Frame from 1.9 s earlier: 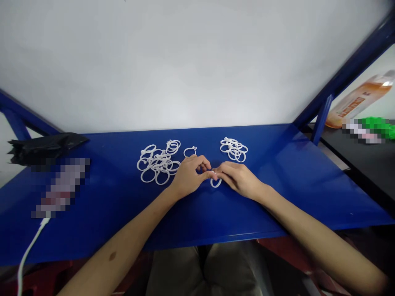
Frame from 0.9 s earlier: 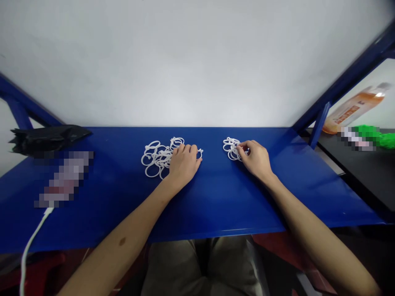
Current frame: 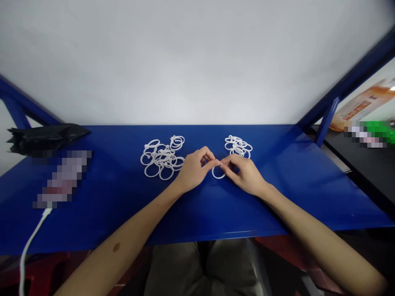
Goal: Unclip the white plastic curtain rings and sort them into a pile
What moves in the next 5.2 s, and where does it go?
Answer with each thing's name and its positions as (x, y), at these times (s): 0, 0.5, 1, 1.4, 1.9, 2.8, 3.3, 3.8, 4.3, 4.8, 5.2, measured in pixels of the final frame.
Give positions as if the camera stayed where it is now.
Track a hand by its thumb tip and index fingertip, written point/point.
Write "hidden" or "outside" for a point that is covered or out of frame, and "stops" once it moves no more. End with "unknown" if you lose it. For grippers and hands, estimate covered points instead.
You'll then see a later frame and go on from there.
white plastic curtain ring: (218, 171) (218, 175) (222, 170) (221, 176) (222, 167) (228, 146) (230, 148) hidden hidden hidden hidden
white plastic curtain ring: hidden hidden hidden hidden hidden hidden hidden (218, 155) (222, 173) (219, 179) (222, 163)
left hand: (219, 160)/(214, 162) (215, 165)/(215, 168) (222, 163)/(223, 161) (218, 163)/(218, 165) (221, 161)/(222, 158) (197, 147)/(193, 136) (184, 146)/(183, 148) (218, 163)/(217, 164) (221, 162)/(219, 160) (213, 165)/(216, 169) (220, 161)/(218, 161)
right hand: (222, 165)/(222, 167) (221, 170)/(220, 174) (223, 163)/(224, 168) (222, 171)/(222, 174) (224, 162)/(230, 168) (238, 145)/(236, 145) (238, 144)/(237, 142) (225, 159)/(223, 154) (221, 167)/(219, 173) (220, 176)/(215, 177) (225, 159)/(223, 159)

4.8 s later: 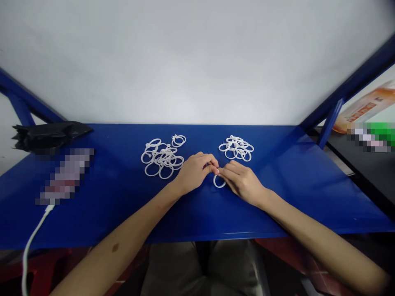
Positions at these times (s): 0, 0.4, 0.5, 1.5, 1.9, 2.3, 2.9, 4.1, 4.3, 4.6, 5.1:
white plastic curtain ring: (220, 179) (223, 163) (224, 163) hidden hidden hidden hidden hidden hidden hidden hidden
white plastic curtain ring: (178, 141) (178, 141) (178, 141) (181, 144) (204, 144) (225, 159) (226, 171) (235, 156) hidden hidden hidden
white plastic curtain ring: (180, 140) (180, 140) (180, 140) (180, 140) (180, 140) (180, 140) (180, 140) (180, 140) (184, 145) (190, 150) (224, 160)
left hand: (214, 165)/(217, 170) (222, 162)/(219, 162) (221, 162)/(221, 162) (183, 147)/(181, 149) (204, 149)/(203, 151) (223, 167)/(222, 167) (222, 162)/(220, 163) (190, 148)/(185, 143) (188, 150)/(184, 149) (190, 150)/(190, 153) (221, 164)/(221, 162)
right hand: (221, 176)/(216, 177) (226, 160)/(224, 159) (227, 159)/(224, 155) (246, 144)/(244, 143) (250, 141)/(247, 141) (227, 158)/(225, 156) (224, 165)/(219, 165) (234, 152)/(233, 153) (233, 150)/(232, 151) (235, 148)/(233, 147) (227, 156)/(226, 152)

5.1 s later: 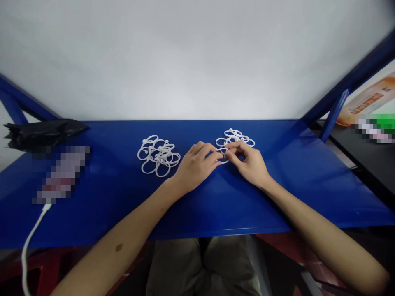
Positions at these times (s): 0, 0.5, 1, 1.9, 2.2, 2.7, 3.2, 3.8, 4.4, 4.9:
white plastic curtain ring: (222, 155) (222, 168) (223, 174) (242, 149) hidden hidden hidden hidden hidden hidden
white plastic curtain ring: hidden hidden hidden hidden hidden (217, 147) (221, 161) (220, 161) (221, 171) hidden
left hand: (220, 160)/(220, 158) (219, 158)/(216, 161) (221, 162)/(217, 166) (184, 140)/(176, 140) (176, 140)/(175, 146) (215, 154)/(215, 155) (218, 154)/(218, 148) (219, 153)/(214, 156) (221, 159)/(214, 162) (186, 155)/(184, 152)
right hand: (226, 152)/(225, 148) (221, 162)/(221, 162) (223, 168)/(223, 173) (234, 148)/(232, 144) (232, 146)/(231, 142) (230, 148)/(228, 143) (224, 156)/(222, 154) (225, 157)/(222, 153) (225, 167)/(220, 168) (253, 137)/(250, 133)

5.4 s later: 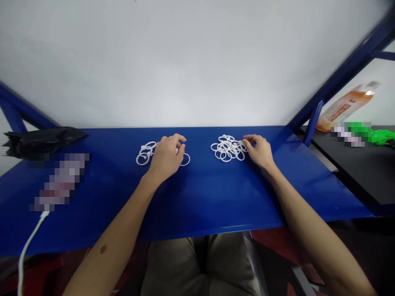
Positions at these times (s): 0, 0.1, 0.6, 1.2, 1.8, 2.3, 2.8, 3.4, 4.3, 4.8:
white plastic curtain ring: hidden hidden (187, 145) (207, 161) (211, 154) (218, 170) (217, 165) (215, 175) hidden hidden
left hand: (182, 145)/(186, 142) (179, 141)/(183, 138) (183, 141)/(190, 140) (206, 156)/(211, 153) (209, 156)/(206, 159) (219, 165)/(220, 161) (215, 158)/(210, 163) (213, 165)/(209, 164) (176, 147)/(180, 148) (184, 153)/(184, 151)
right hand: (245, 140)/(243, 139) (244, 141)/(243, 139) (234, 145)/(231, 139) (216, 164)/(216, 161) (213, 164)/(217, 157) (216, 164)/(216, 172) (218, 160)/(214, 161) (219, 171)/(210, 168) (240, 135)/(240, 135) unknown

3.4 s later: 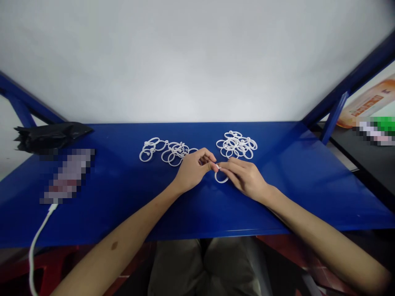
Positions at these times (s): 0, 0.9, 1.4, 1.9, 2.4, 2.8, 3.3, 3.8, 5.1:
white plastic curtain ring: (193, 153) (193, 153) (193, 153) (193, 153) (205, 155) (213, 159) (214, 156) (215, 157) hidden
left hand: (218, 163)/(214, 162) (180, 144)/(184, 145) (188, 149)/(188, 147) (193, 152)/(191, 146) (207, 161)/(207, 150) (214, 165)/(216, 150) (214, 162)/(217, 146) (216, 165)/(217, 142) (192, 146)/(185, 146)
right hand: (225, 171)/(215, 167) (249, 131)/(248, 131) unknown

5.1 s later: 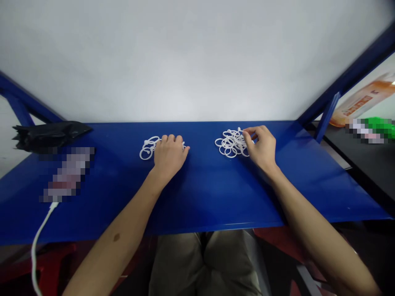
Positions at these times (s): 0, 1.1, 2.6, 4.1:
white plastic curtain ring: hidden (212, 159) (216, 163) (222, 154)
left hand: (191, 144)/(185, 144) (210, 155)/(210, 151) (200, 154)/(206, 154) (208, 153)/(209, 145)
right hand: (244, 132)/(242, 134) (214, 160)/(211, 151) (218, 157)/(215, 157) (223, 148)/(221, 149)

